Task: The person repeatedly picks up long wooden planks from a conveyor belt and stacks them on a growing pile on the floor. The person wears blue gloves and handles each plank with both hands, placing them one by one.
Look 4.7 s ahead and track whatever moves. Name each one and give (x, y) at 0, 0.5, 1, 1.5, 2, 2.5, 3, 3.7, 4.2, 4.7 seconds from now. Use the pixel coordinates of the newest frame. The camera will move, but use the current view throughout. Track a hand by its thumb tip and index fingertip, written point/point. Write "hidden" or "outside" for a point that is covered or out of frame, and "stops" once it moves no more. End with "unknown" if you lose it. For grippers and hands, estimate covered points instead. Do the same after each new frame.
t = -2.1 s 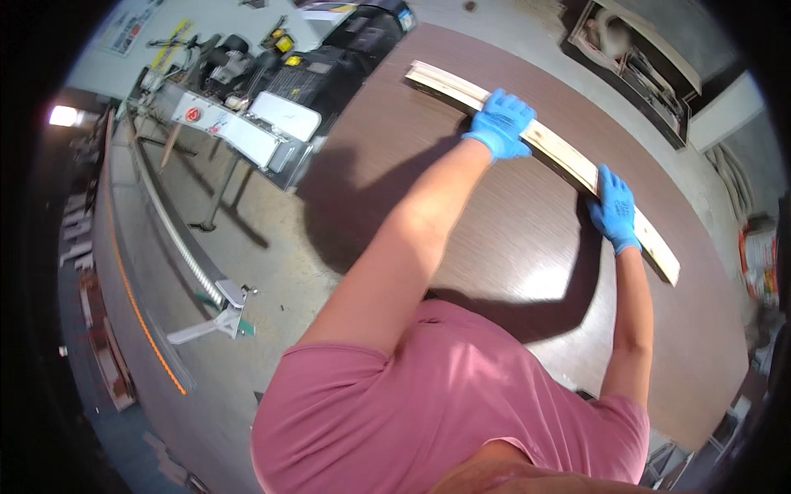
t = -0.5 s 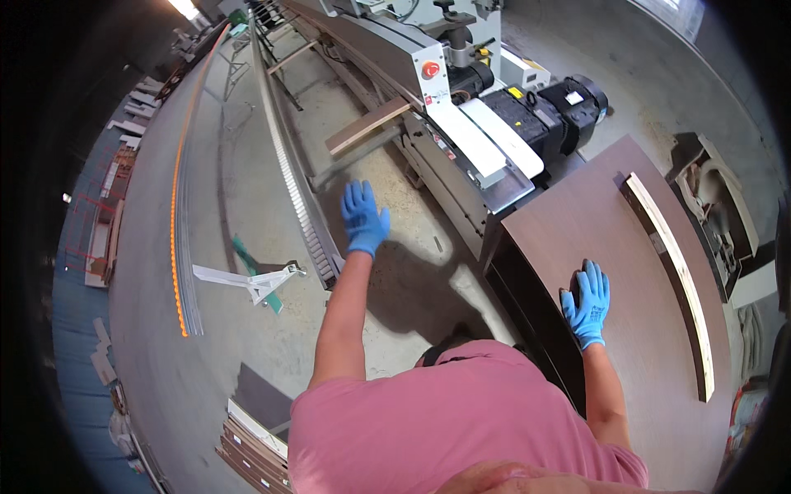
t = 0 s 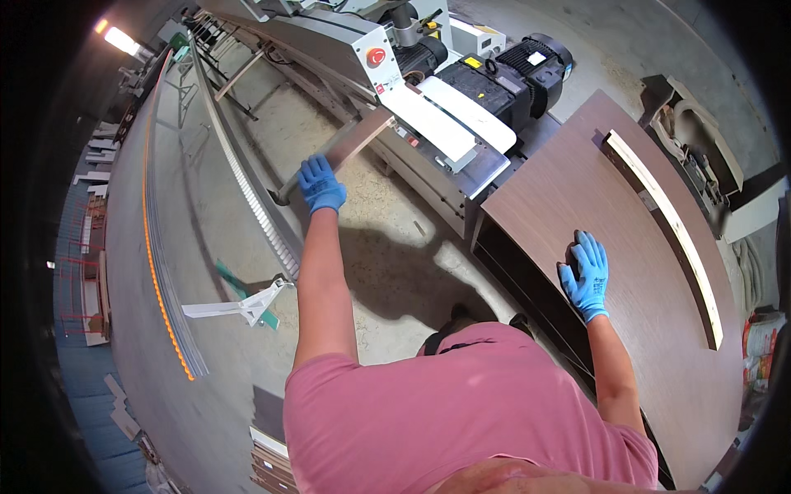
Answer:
short brown wooden plank: (346, 148) (370, 178) (497, 298) (607, 283) (604, 272) (603, 272) (603, 268) (605, 270) (603, 266) (566, 301)
brown wooden plank with label: (241, 72) (241, 72) (241, 72) (241, 72) (241, 72) (241, 72) (241, 72) (337, 157) (381, 236) (409, 420)
left hand: (339, 184)/(319, 155) (344, 220)/(332, 201) (422, 300)/(430, 270) (546, 268)/(553, 236) (478, 283)/(470, 254) (409, 252)/(391, 226) (341, 204)/(317, 178) (321, 192)/(313, 169) (354, 243)/(346, 216) (434, 303)/(425, 287)
right hand: (564, 265)/(575, 250) (564, 264)/(575, 249) (510, 304)/(514, 269) (599, 283)/(605, 273) (601, 280)/(610, 272) (603, 280)/(613, 271) (605, 284)/(616, 271) (606, 289)/(618, 275) (605, 283)/(613, 270) (585, 297)/(584, 284)

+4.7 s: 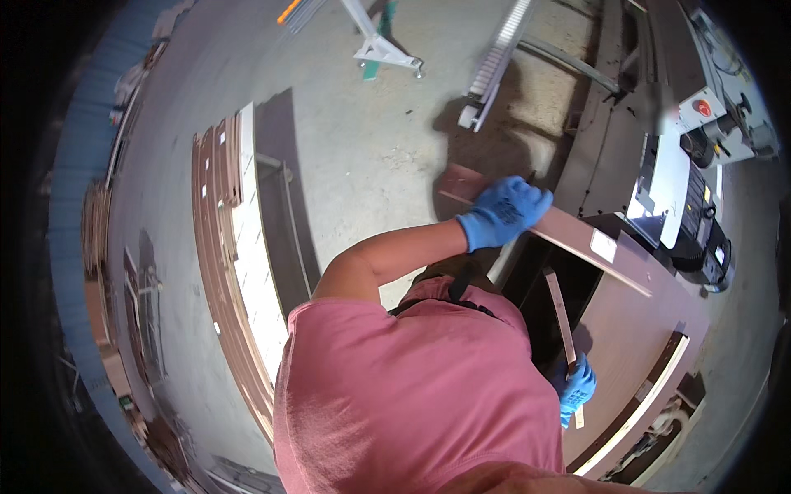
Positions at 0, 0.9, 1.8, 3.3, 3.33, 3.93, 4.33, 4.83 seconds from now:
short brown wooden plank: (566, 340) (577, 361) (586, 356) (573, 355) (574, 355) (599, 360) stops
brown wooden plank with label: (552, 225) (605, 366) (607, 373) (581, 368) (582, 369) (616, 387) (614, 397) (627, 398)
short brown wooden plank with label: hidden hidden (657, 77) (610, 161) (611, 167) (629, 359) (628, 380) (626, 381)
left hand: (530, 212)/(542, 198) (624, 306)/(637, 293) (621, 285)/(626, 287) (534, 113)/(564, 103) (529, 119)/(560, 110) (588, 299)/(602, 302) (611, 292)/(643, 254) (604, 318)/(636, 277)
right hand: (566, 357)/(579, 351) (567, 372)/(583, 373) (571, 354)/(584, 365) (562, 358)/(584, 366) (562, 358)/(584, 366) (600, 356)/(608, 356) (584, 358)/(609, 361) (583, 354)/(608, 361)

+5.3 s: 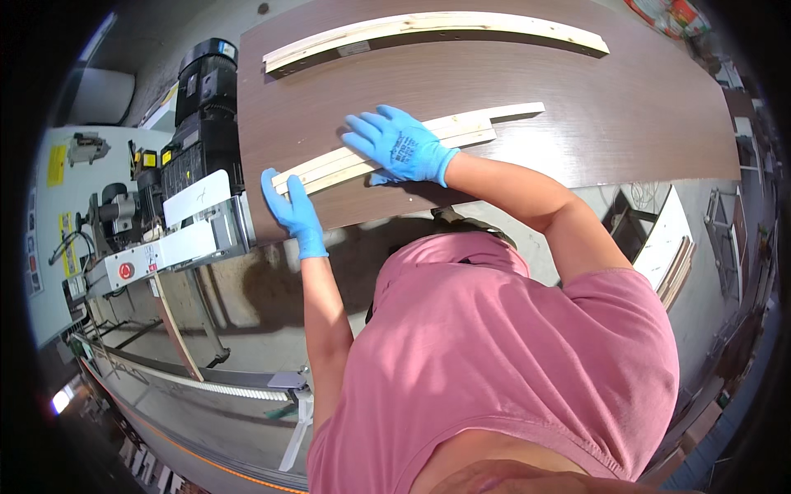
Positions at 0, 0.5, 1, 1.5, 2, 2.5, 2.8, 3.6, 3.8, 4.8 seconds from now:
short brown wooden plank: (381, 148) (371, 151) (383, 145) (381, 145) (403, 168) (402, 166) (403, 167) (405, 161) (407, 161) (378, 179)
brown wooden plank with label: (403, 132) (390, 136) (394, 133) (393, 132) (420, 152) (423, 150) (423, 151) (428, 145) (426, 147) (382, 170)
short brown wooden plank with label: (381, 162) (337, 188) (344, 185) (343, 183) (379, 201) (393, 192) (390, 195) (384, 198) (386, 199) (354, 241)
brown wooden plank with label: (177, 331) (177, 331) (208, 320) (224, 297) (258, 252) (389, 142) (383, 158) (414, 149) (407, 153) (359, 197)
left hand: (290, 177)/(269, 170) (300, 176)/(274, 169) (223, 301)/(193, 307) (239, 308)/(213, 298) (267, 277)/(249, 255) (397, 143)/(404, 130) (386, 132)/(384, 116) (301, 192)/(302, 172) (316, 186)/(301, 174) (343, 225)/(310, 242)
right hand: (371, 180)/(347, 134) (369, 177)/(351, 134) (386, 166)/(369, 125) (380, 169)/(363, 132) (403, 192)/(384, 155) (405, 187)/(389, 150) (406, 190)/(385, 145) (410, 189)/(382, 146) (401, 187)/(367, 157) (394, 201)/(359, 159)

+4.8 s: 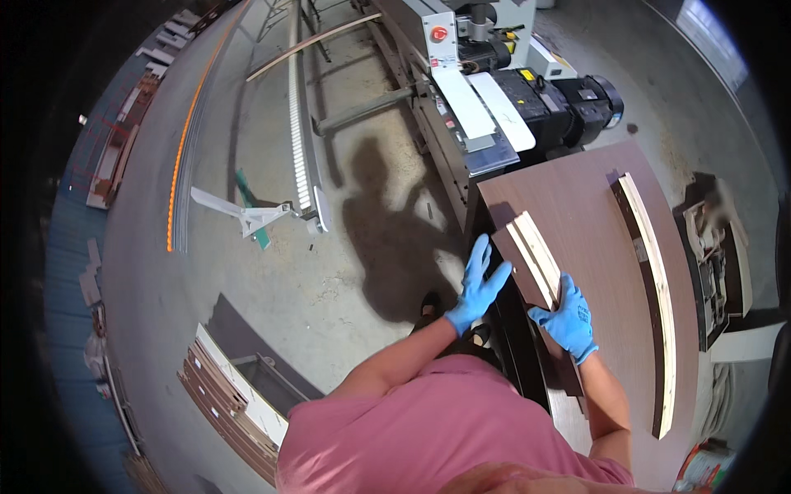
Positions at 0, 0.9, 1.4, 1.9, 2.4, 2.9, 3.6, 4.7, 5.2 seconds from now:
short brown wooden plank: (552, 294) (229, 356) (223, 366) (224, 362) (220, 364) hidden hidden hidden hidden
brown wooden plank with label: (560, 296) (233, 358) (226, 367) (225, 365) (219, 367) hidden hidden hidden hidden
short brown wooden plank with label: (541, 298) (227, 354) (222, 365) (224, 358) (222, 362) hidden hidden hidden hidden
brown wooden plank with label: (567, 294) (233, 357) (227, 367) (224, 367) (218, 369) hidden hidden hidden hidden
long brown wooden plank: (309, 43) (309, 43) (309, 43) (309, 43) (309, 43) (309, 43) (371, 168) (612, 313) (635, 313)
left hand: (508, 268)/(486, 236) (249, 372)/(246, 364) (230, 376)/(232, 377) (245, 376)/(231, 383) (241, 376)/(231, 382) (250, 331)/(235, 319) (280, 190)/(277, 167) (591, 247)/(599, 238) (621, 258)/(633, 243)
right hand: (536, 310)/(565, 275) (211, 352)/(213, 343) (208, 357)/(213, 356) (212, 361)/(220, 353) (215, 351)/(225, 343) (274, 232)/(272, 217) (348, 157)/(353, 156) (623, 334)/(628, 336) (639, 345)/(649, 346)

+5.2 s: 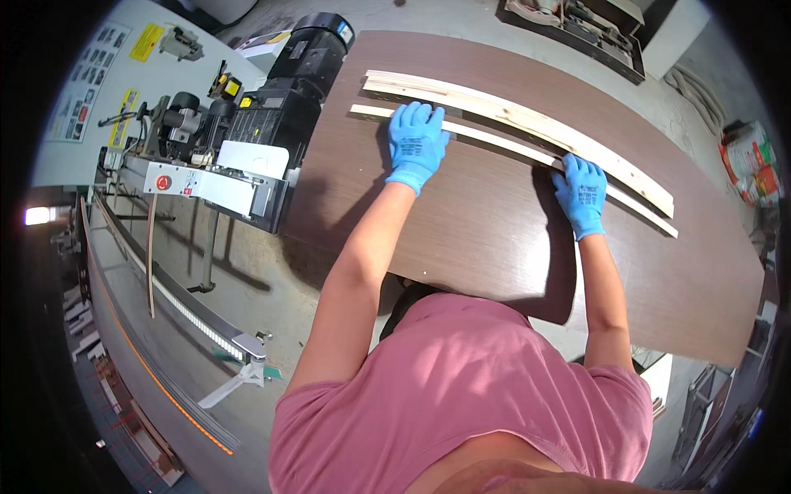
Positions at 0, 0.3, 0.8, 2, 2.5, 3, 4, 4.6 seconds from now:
long brown wooden plank: (522, 151) (526, 146) (522, 136) (535, 136) stops
long brown wooden plank: (151, 253) (151, 253) (151, 253) (223, 276) (290, 277) (454, 229) (555, 157) (509, 147)
left hand: (448, 133)/(442, 111) (456, 124)/(449, 112) (383, 147)/(343, 121) (222, 270)/(211, 258) (273, 310)/(270, 283) (425, 237)/(452, 214) (543, 163)/(549, 155) (451, 189)/(439, 163)
right hand: (556, 172)/(566, 164) (565, 172)/(576, 162) (557, 154)/(569, 121) (393, 219)/(396, 200) (375, 277)/(366, 258) (530, 237)/(531, 239) (614, 214)/(627, 203) (556, 163)/(567, 121)

